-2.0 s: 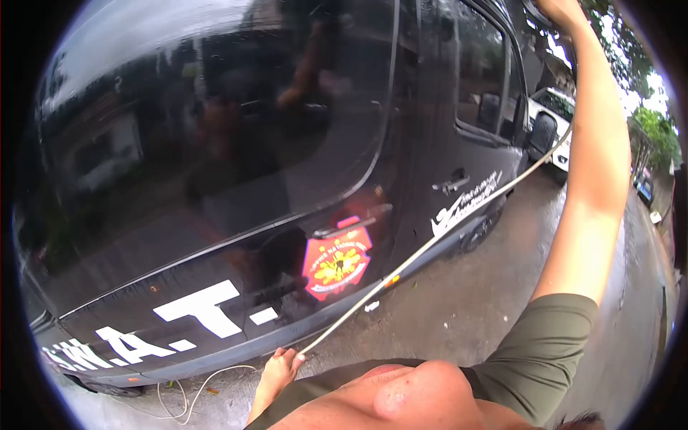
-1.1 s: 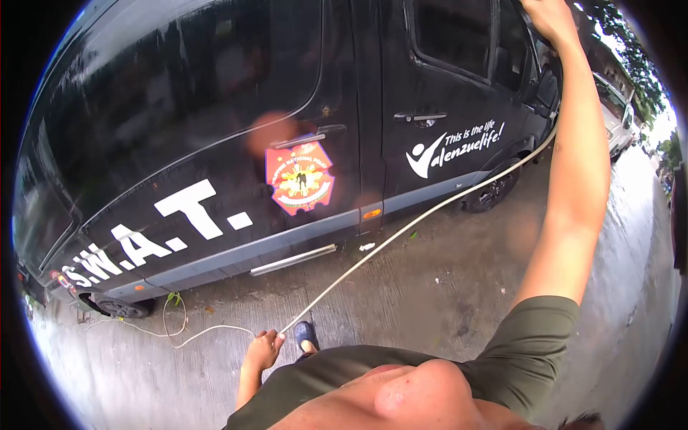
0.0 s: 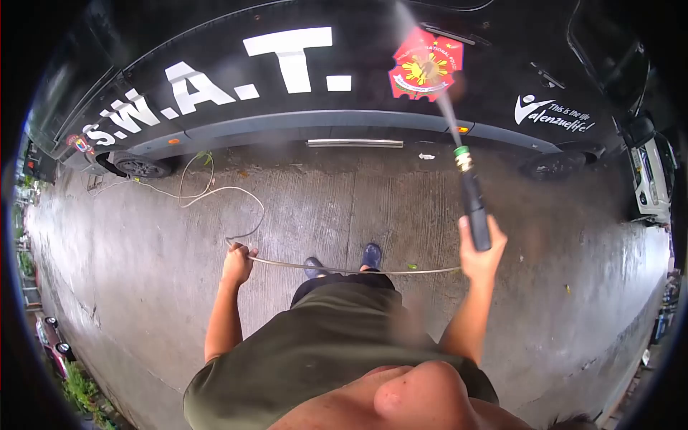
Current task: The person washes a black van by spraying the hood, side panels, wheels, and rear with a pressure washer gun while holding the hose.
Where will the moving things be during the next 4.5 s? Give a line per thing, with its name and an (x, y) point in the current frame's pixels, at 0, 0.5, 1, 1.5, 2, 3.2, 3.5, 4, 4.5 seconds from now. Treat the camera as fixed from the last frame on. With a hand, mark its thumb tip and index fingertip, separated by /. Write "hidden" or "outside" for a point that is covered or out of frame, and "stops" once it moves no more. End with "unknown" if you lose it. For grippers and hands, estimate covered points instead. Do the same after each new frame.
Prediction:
black pressure washer gun: (474, 206) (519, 111) (387, 36) (509, 39) (509, 49) (274, 35) (209, 47) (124, 89) (117, 101)
long beige hose: (355, 272) (357, 254) (323, 224) (356, 207) (363, 199) (254, 228) (218, 236) (159, 209) (142, 227)
left hand: (254, 251)/(247, 257) (247, 286)/(239, 293) (217, 281)/(212, 288) (229, 244)/(222, 249) (245, 230)/(236, 229) (178, 275)/(174, 278) (164, 271)/(157, 272) (126, 267)/(120, 275) (110, 271)/(106, 276)
right hand: (467, 217)/(476, 229) (500, 119)/(507, 126) (376, 47)/(389, 56) (500, 43)/(511, 55) (502, 54)/(514, 66) (275, 49)/(288, 43) (209, 61)/(221, 55) (126, 97)/(133, 91) (117, 110)/(123, 106)

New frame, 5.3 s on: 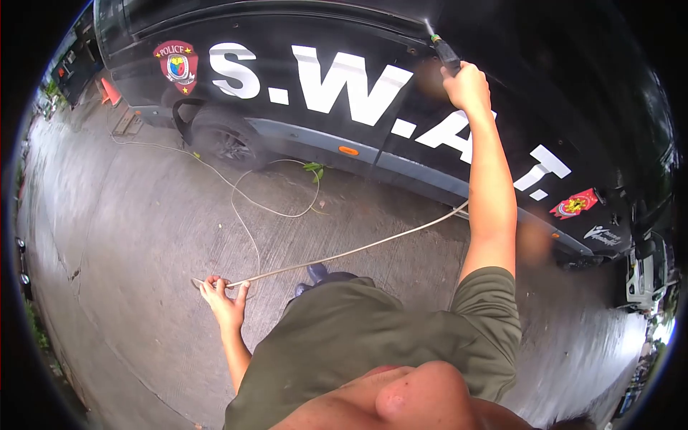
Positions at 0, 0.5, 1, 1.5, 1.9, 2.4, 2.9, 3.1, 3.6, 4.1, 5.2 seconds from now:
black pressure washer gun: (447, 57) (449, 42) (437, 55) (422, 9) outside outside outside outside outside outside (228, 9)
long beige hose: (349, 253) (367, 252) (338, 244) (310, 264) (310, 248) (297, 261) (209, 209) (214, 213) (204, 186) (174, 189) (150, 198)
left hand: (246, 285)/(228, 288) (258, 271)/(239, 270) (243, 267)/(226, 265) (217, 267)/(202, 263) (214, 260)/(200, 257) (213, 261)/(198, 256) (126, 277)/(115, 284) (131, 262)/(118, 266) (128, 211)/(115, 213) (116, 212)/(106, 213) (112, 197)/(104, 192)
right hand: (442, 70)/(449, 70) (452, 56)/(458, 54) (437, 68)/(445, 69) (425, 22)/(437, 16) outside outside outside outside (345, 9)/(365, 13) outside (224, 22)/(236, 22)

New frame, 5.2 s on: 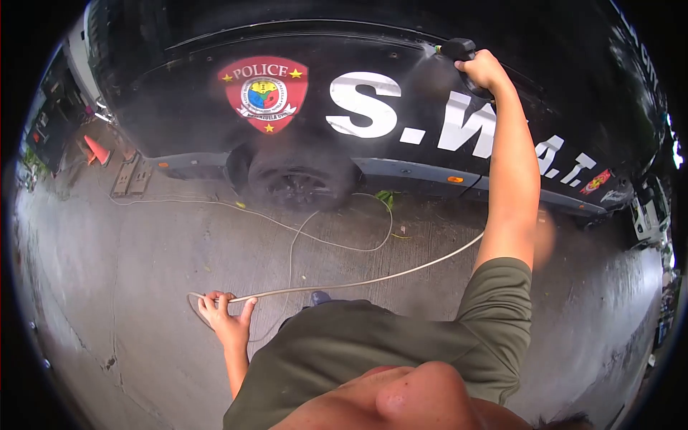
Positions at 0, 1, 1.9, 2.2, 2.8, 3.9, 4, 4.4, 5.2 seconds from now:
black pressure washer gun: (459, 51) (393, 147) (484, 262) (450, 234) (475, 190) (347, 212) (329, 210) (258, 229) (277, 265)
long beige hose: (349, 285) (316, 325) (368, 316) (367, 311) (373, 300) (266, 322) (264, 323) (264, 325) (246, 316)
left hand: (254, 302)/(232, 299) (228, 323)/(211, 323) (242, 324)/(226, 322) (246, 313)/(230, 310) (244, 329)/(237, 327) (250, 319)/(236, 321) (245, 321)/(231, 323) (217, 334)/(209, 338) (194, 328)/(185, 335)
right hand: (457, 65)/(470, 71) (388, 166)/(399, 168) (476, 261)/(472, 268) (443, 240)/(444, 246) (469, 191)/(471, 197) (344, 221)/(347, 223) (327, 221)/(332, 222) (266, 239)/(269, 232) (281, 272)/(290, 268)

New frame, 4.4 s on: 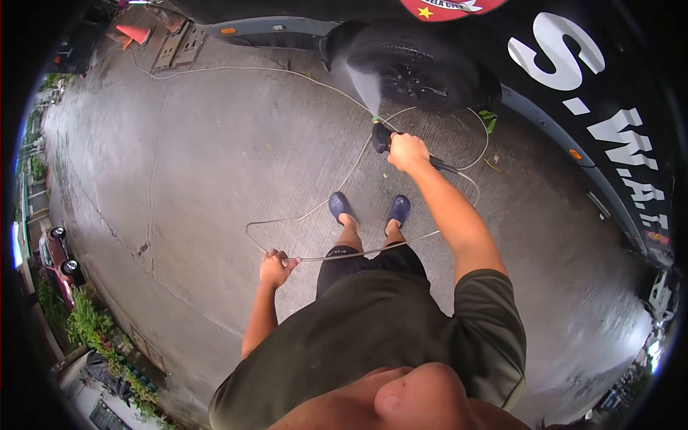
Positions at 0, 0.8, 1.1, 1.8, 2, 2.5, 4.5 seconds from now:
black pressure washer gun: (385, 139) (392, 184) (361, 197) (531, 181) (504, 169) (360, 149) (431, 60)
long beige hose: (360, 254) (345, 245) (356, 241) (360, 225) (348, 227) (304, 218) (363, 180)
left hand: (300, 261)/(286, 262) (270, 253)/(256, 261) (274, 255)/(261, 265) (273, 219)/(259, 228) (263, 214)/(248, 220) (229, 235)/(220, 232) (302, 193)/(295, 187)
right hand: (395, 156)/(398, 146) (397, 195)/(409, 193) (372, 207)/(378, 199) (519, 184)/(518, 193) (492, 174)/(494, 184) (369, 172)/(373, 157) (430, 31)/(433, 44)

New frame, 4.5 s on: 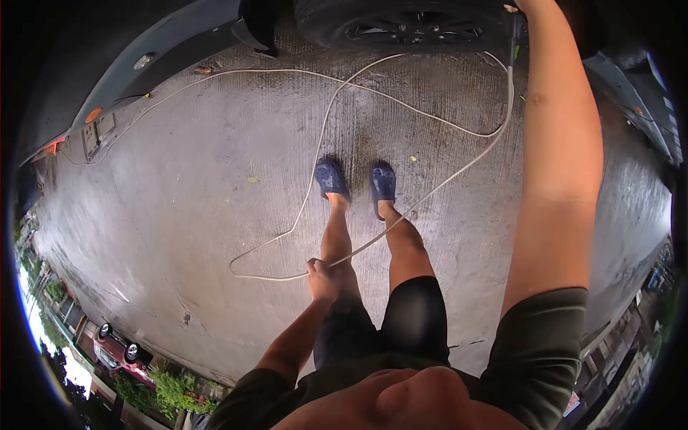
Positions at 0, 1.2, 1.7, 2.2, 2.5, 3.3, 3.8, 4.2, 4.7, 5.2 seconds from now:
black pressure washer gun: (514, 15) (525, 45) (580, 49) (572, 50) (569, 47) (544, 24) (491, 6) outside outside outside
long beige hose: (409, 212) (411, 206) (437, 192) (444, 214) (440, 212) (424, 206) (428, 197) (429, 192) (404, 217) (397, 216)
left hand: (338, 269)/(324, 263) (355, 254)/(347, 241) (363, 255)/(354, 239) (369, 251)/(357, 243) (369, 252)/(356, 245) (370, 250)/(358, 241) (371, 248)/(360, 236) stops
right hand: outside (518, 35)/(526, 42) (570, 27)/(573, 22) (564, 29)/(565, 24) (554, 25)/(555, 22) (526, 10)/(530, 16) (496, 18)/(504, 15) (497, 8)/(501, 2) (386, 5)/outside outside

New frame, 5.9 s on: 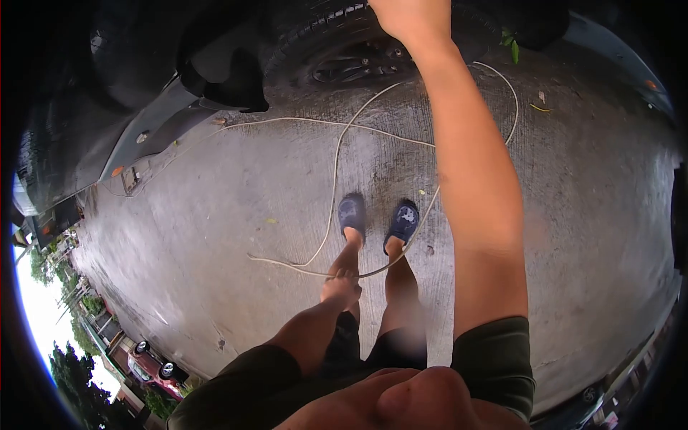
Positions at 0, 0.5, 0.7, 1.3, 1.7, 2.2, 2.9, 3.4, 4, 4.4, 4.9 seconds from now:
black pressure washer gun: (398, 30) (490, 62) (546, 16) (529, 63) (534, 46) (516, 54) (514, 50) (529, 28) (498, 0) (506, 49) (468, 69)
long beige hose: (406, 249) (427, 225) (439, 219) (443, 257) (449, 260) (447, 254) (445, 247) (445, 243) (434, 246) (430, 262) (427, 242)
left hand: (359, 289)/(351, 276) (357, 288)/(348, 277) (355, 287)/(346, 278) (355, 290)/(346, 289) (352, 290)/(343, 290) (350, 288)/(340, 287) (348, 290)/(340, 288) (345, 291)/(337, 290) stops
right hand: outside outside (522, 7)/(538, 30) (503, 68)/(537, 84) (512, 49)/(543, 64) (494, 57)/(522, 72) (493, 53)/(519, 70) (499, 31)/(538, 49) (469, 19)/(522, 27) (479, 65)/(529, 67) (453, 118)/(488, 81)

